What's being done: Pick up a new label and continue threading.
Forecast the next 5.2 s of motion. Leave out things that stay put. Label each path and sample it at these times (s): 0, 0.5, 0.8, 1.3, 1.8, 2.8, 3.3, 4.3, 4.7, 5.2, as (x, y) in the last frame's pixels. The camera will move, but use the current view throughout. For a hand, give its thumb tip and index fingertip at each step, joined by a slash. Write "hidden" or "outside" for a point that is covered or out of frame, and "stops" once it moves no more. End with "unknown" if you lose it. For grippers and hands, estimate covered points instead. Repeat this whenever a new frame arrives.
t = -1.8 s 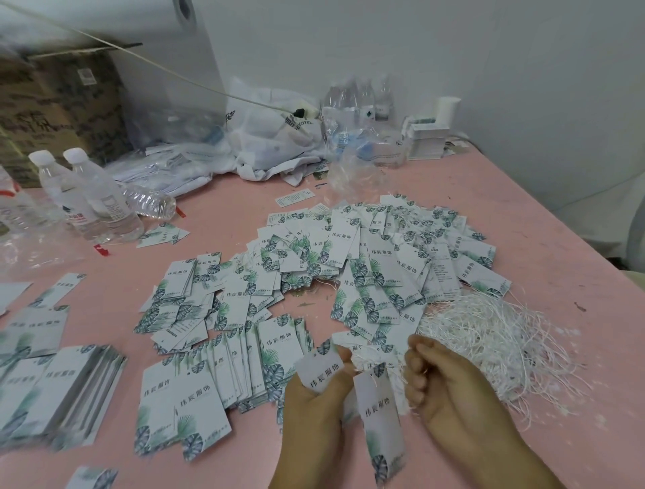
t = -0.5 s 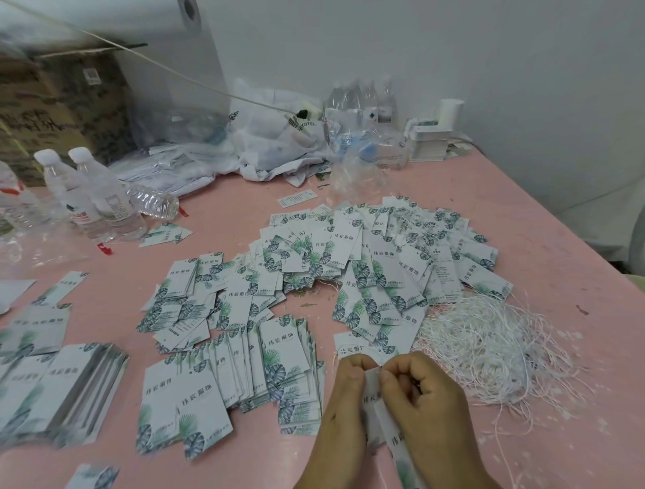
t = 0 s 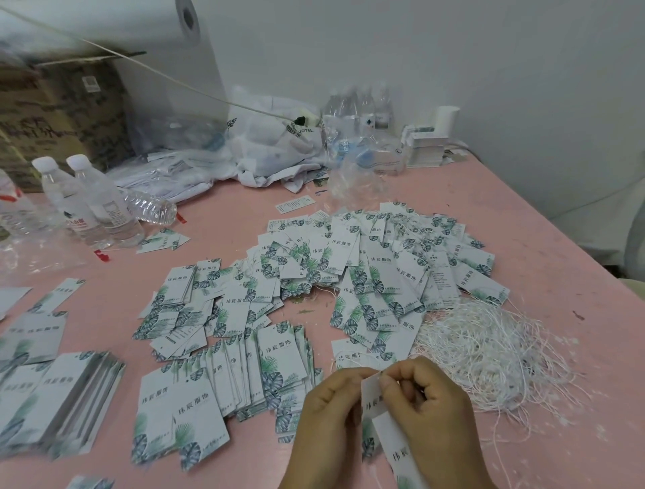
white leaf-print tag: (373, 403) (370, 403) (346, 403) (335, 391) (360, 395) (372, 392) (370, 401) (375, 410) stops
white leaf-print tag: (399, 452) (400, 456) (391, 428) (370, 401) (376, 395) (378, 394) (374, 403) (377, 412) stops
white tag string: hidden (358, 377) (330, 364) (319, 361) (368, 365) (368, 374) (376, 381) (377, 392) stops
right hand: (377, 386)/(382, 380) (380, 381)/(373, 372) (405, 375)/(387, 348) (398, 377)/(387, 366) (407, 360)/(394, 363) (401, 381)/(377, 369) (388, 388)/(375, 374) (378, 398)/(371, 384) (379, 397)/(375, 385) (376, 400)/(376, 393)

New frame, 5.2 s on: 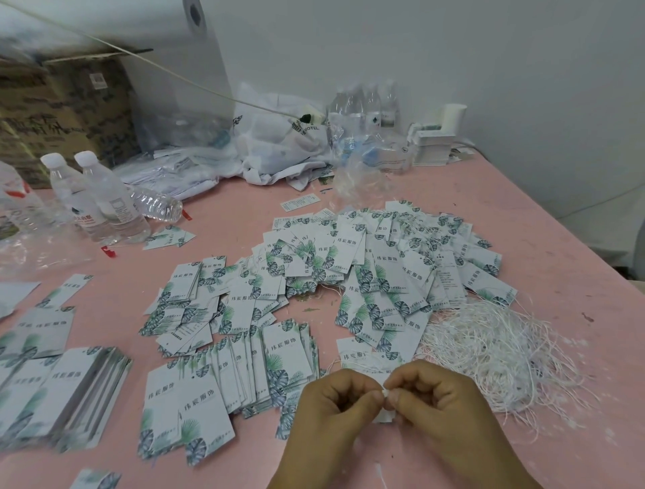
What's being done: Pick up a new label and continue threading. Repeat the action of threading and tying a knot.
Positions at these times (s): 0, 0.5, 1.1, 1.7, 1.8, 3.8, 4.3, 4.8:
white leaf-print tag: (383, 411) (390, 409) (376, 422) (388, 261) (387, 265) hidden hidden hidden
white leaf-print tag: (385, 413) (392, 411) (378, 422) (388, 261) (387, 265) hidden hidden hidden
white tag string: (385, 393) (392, 394) (318, 362) hidden hidden hidden hidden hidden
left hand: (387, 400)/(388, 403) (383, 406)/(382, 406) (303, 340)/(302, 344) (348, 372)/(349, 365) (346, 375)/(349, 367) unknown
right hand: (383, 399)/(382, 393) (400, 392)/(397, 375) (371, 407)/(357, 393) (391, 244)/(385, 236) (403, 249)/(407, 232) unknown

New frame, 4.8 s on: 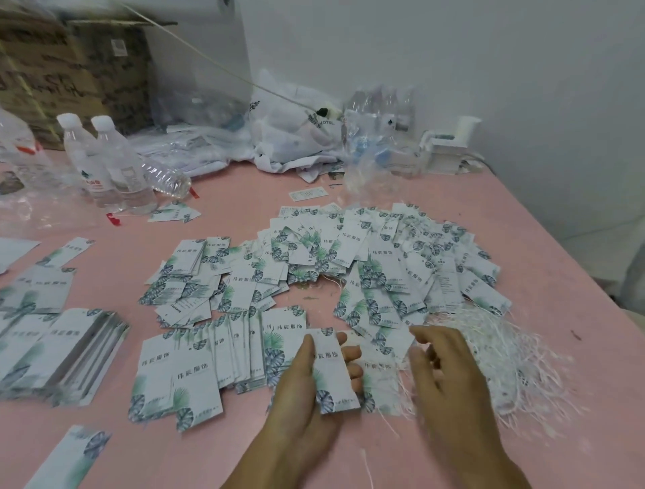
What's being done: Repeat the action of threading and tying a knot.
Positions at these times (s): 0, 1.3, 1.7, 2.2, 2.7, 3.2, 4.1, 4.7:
pair of leaf-print tags: (331, 371) (346, 424) (344, 417) (334, 407) (333, 405) (351, 406) (358, 402) (354, 399)
white tag string: hidden (372, 376) (366, 387) (377, 367) (383, 349) (389, 358) (383, 365) (371, 381)
left hand: (366, 322)/(400, 328) (375, 366)/(373, 378) (370, 363)/(363, 370) (341, 340)/(344, 351) (339, 341)/(340, 352) (346, 364)/(368, 354) (362, 369)/(372, 347) (376, 372)/(371, 356)
right hand: (407, 349)/(396, 330) (372, 387)/(355, 367) (368, 398)/(361, 393) (420, 433)/(394, 395) (454, 356)/(444, 345) (396, 365)/(396, 369) (375, 377)/(376, 380) (366, 382)/(369, 386)

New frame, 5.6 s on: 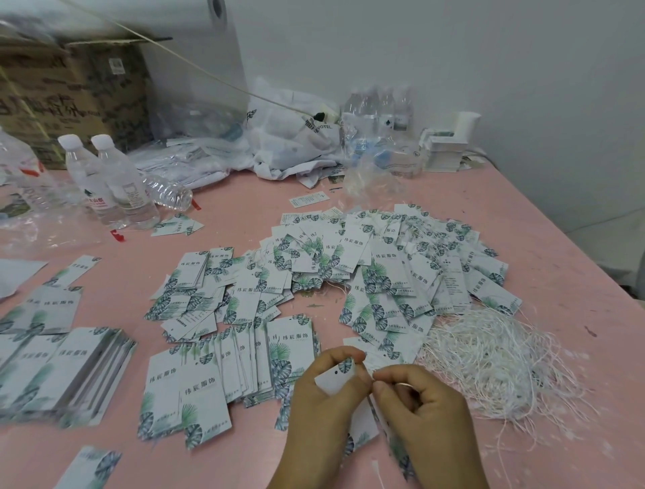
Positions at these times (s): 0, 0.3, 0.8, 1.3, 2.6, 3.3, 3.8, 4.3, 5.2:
pair of leaf-print tags: (363, 413) (368, 415) (363, 408) (390, 424) (354, 390) (362, 407) (383, 411) stops
white tag string: (388, 382) (384, 379) (389, 393) (380, 375) (343, 355) (390, 376) (390, 380) stops
left hand: (376, 377)/(365, 360) (368, 368)/(365, 365) (350, 364)/(380, 384) (380, 384)/(383, 368) (291, 331)/(296, 339) (377, 388)/(368, 362) (382, 384)/(385, 377) (379, 381)/(386, 385) (383, 387)/(382, 371)
right hand: (370, 391)/(369, 383) (371, 388)/(374, 386) (365, 398)/(367, 388) (374, 385)/(375, 384) (422, 370)/(408, 367) (425, 371)/(412, 355) (401, 382)/(394, 372) (392, 387)/(391, 380) (387, 391)/(389, 381)

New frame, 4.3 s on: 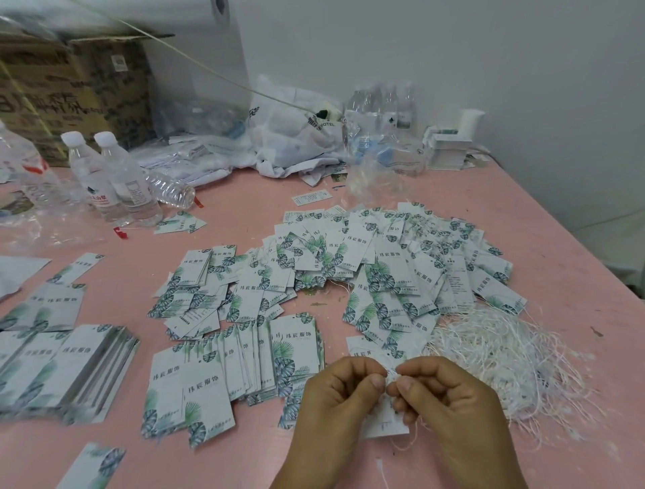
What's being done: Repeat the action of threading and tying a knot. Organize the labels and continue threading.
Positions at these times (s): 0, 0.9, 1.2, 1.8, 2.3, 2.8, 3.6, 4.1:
left hand: (383, 380)/(390, 385) (387, 387)/(386, 370) (385, 386)/(384, 370) (384, 387)/(381, 370) (384, 384)/(378, 368) (380, 382)/(376, 368) (385, 384)/(383, 374) (382, 386)/(380, 373)

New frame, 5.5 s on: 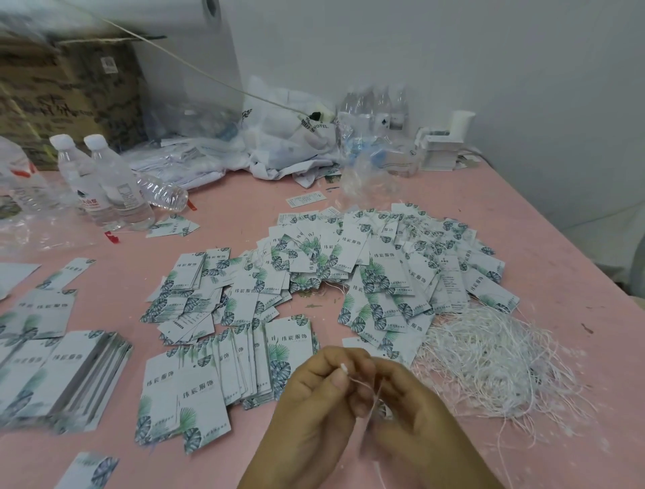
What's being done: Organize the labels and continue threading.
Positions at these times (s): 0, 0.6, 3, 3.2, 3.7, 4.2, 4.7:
pair of leaf-print tags: (373, 415) (395, 398) hidden hidden hidden hidden hidden
white leaf-print tag: (204, 405) (204, 405) hidden (250, 343) (263, 343) (353, 372) (340, 390)
white leaf-print tag: (291, 347) (291, 347) (291, 347) (291, 347) (304, 335) (380, 370) (350, 387)
left hand: (362, 379)/(358, 377) (384, 392)/(385, 386) unknown
right hand: (367, 435)/(349, 372) (390, 377)/(380, 380) unknown

